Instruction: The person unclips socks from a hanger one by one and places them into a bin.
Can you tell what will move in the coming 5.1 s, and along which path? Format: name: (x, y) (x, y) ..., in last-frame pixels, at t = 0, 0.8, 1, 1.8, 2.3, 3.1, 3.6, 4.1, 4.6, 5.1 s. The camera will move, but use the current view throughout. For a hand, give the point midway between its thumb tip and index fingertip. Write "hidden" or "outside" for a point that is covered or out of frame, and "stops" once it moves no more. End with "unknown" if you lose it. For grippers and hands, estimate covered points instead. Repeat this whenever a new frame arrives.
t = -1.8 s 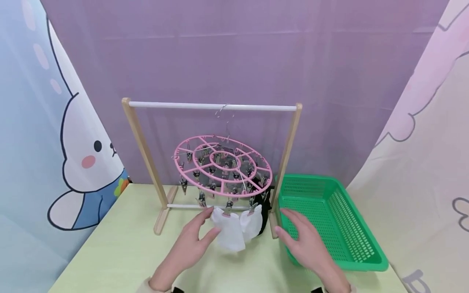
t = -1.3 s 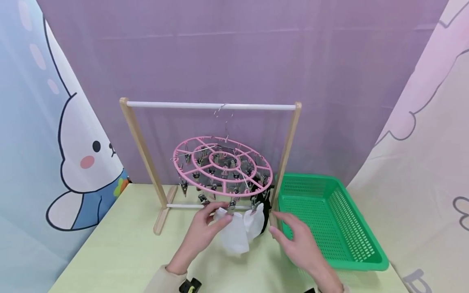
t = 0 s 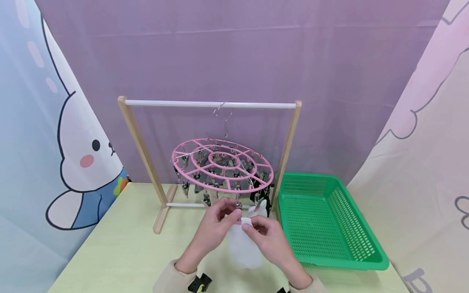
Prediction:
white sock: (245, 247) (242, 245) (245, 249) (295, 221) (307, 227) (308, 246) stops
white sock: (259, 211) (259, 211) (259, 211) (259, 211) (259, 211) (259, 211) (259, 211) (228, 233) (224, 235) (228, 249)
left hand: (239, 209) (236, 209) (232, 208) (222, 207) (213, 204) (202, 200) (199, 200) (198, 199) (191, 204) (227, 207)
right hand: (241, 228) (238, 228) (243, 232) (300, 204) (309, 209) (291, 218) (249, 219) (234, 225) (231, 232) (232, 234)

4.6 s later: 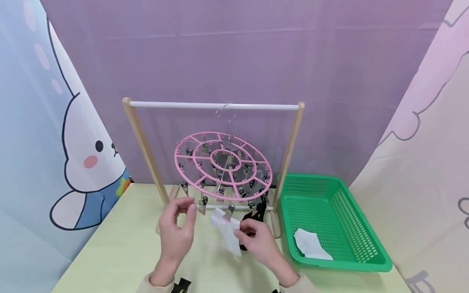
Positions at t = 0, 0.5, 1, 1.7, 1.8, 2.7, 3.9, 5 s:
white sock: (228, 232) (233, 246) (235, 245) (235, 244) (235, 242) (276, 231) (317, 224) (322, 239)
left hand: (194, 204) (229, 208) (233, 213) (231, 215) (231, 214) (219, 207) (205, 200) (204, 202)
right hand: (233, 233) (234, 235) (236, 231) (235, 233) (235, 236) (280, 224) (319, 220) (267, 216)

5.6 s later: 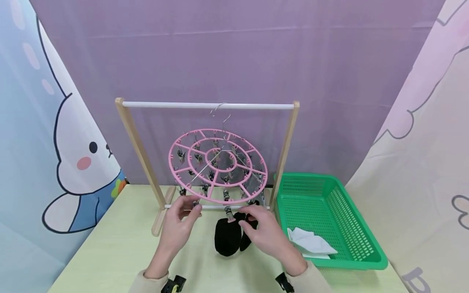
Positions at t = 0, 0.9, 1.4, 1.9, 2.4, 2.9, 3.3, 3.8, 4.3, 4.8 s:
black sock: (227, 236) (224, 241) (227, 244) (228, 248) (226, 251) (225, 251) (224, 249) (247, 252) (270, 235) (299, 216)
left hand: (199, 203) (197, 203) (200, 211) (225, 213) (228, 212) (228, 217) (226, 216) (215, 212) (206, 210) (196, 206)
right hand: (237, 218) (230, 230) (232, 234) (232, 236) (231, 238) (232, 235) (232, 238) (247, 238) (275, 221) (307, 203)

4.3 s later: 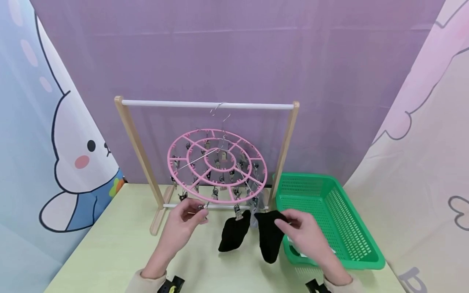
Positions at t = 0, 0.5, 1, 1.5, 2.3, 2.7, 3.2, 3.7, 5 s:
black sock: (270, 234) (298, 215) (319, 213) (305, 239) (322, 243) stops
black sock: (234, 233) (234, 233) (234, 233) (234, 233) (234, 233) (234, 233) (234, 233) (234, 233) (212, 250)
left hand: (205, 209) (195, 205) (186, 200) (186, 199) (189, 198) (193, 199) (196, 201) (206, 218) (220, 213)
right hand: (273, 221) (306, 203) (326, 199) (305, 229) (276, 227) (261, 228) (237, 242) (234, 240) (227, 231)

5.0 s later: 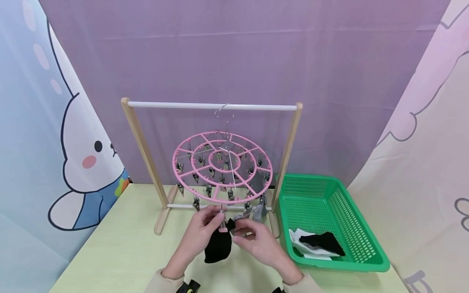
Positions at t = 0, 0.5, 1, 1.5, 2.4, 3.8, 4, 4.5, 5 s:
black sock: (219, 246) (222, 250) (225, 248) (231, 251) (273, 227) (318, 235) (315, 235) (308, 238) (296, 235)
gray sock: (241, 218) (241, 218) (241, 218) (241, 218) (241, 218) (241, 218) (241, 218) (241, 218) (214, 234)
left hand: (224, 213) (226, 215) (228, 217) (223, 216) (209, 209) (191, 201) (189, 200) (210, 211) (222, 213)
right hand: (231, 231) (228, 235) (230, 236) (232, 242) (279, 214) (322, 227) (318, 233) (312, 238) (304, 240)

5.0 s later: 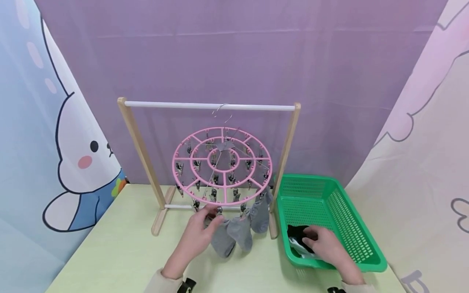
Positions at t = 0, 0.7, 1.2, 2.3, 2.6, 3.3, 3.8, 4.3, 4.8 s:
gray sock: (223, 241) (217, 245) (223, 253) (226, 260) (228, 257) (233, 264) (250, 258) (272, 242) (302, 220)
left hand: (222, 213) (218, 213) (224, 218) (229, 219) (228, 219) (224, 218) (218, 216) (212, 212) (205, 211)
right hand: (301, 236) (284, 220) (259, 225) (229, 248) (230, 246) (234, 255) (256, 249) (279, 233) (307, 212)

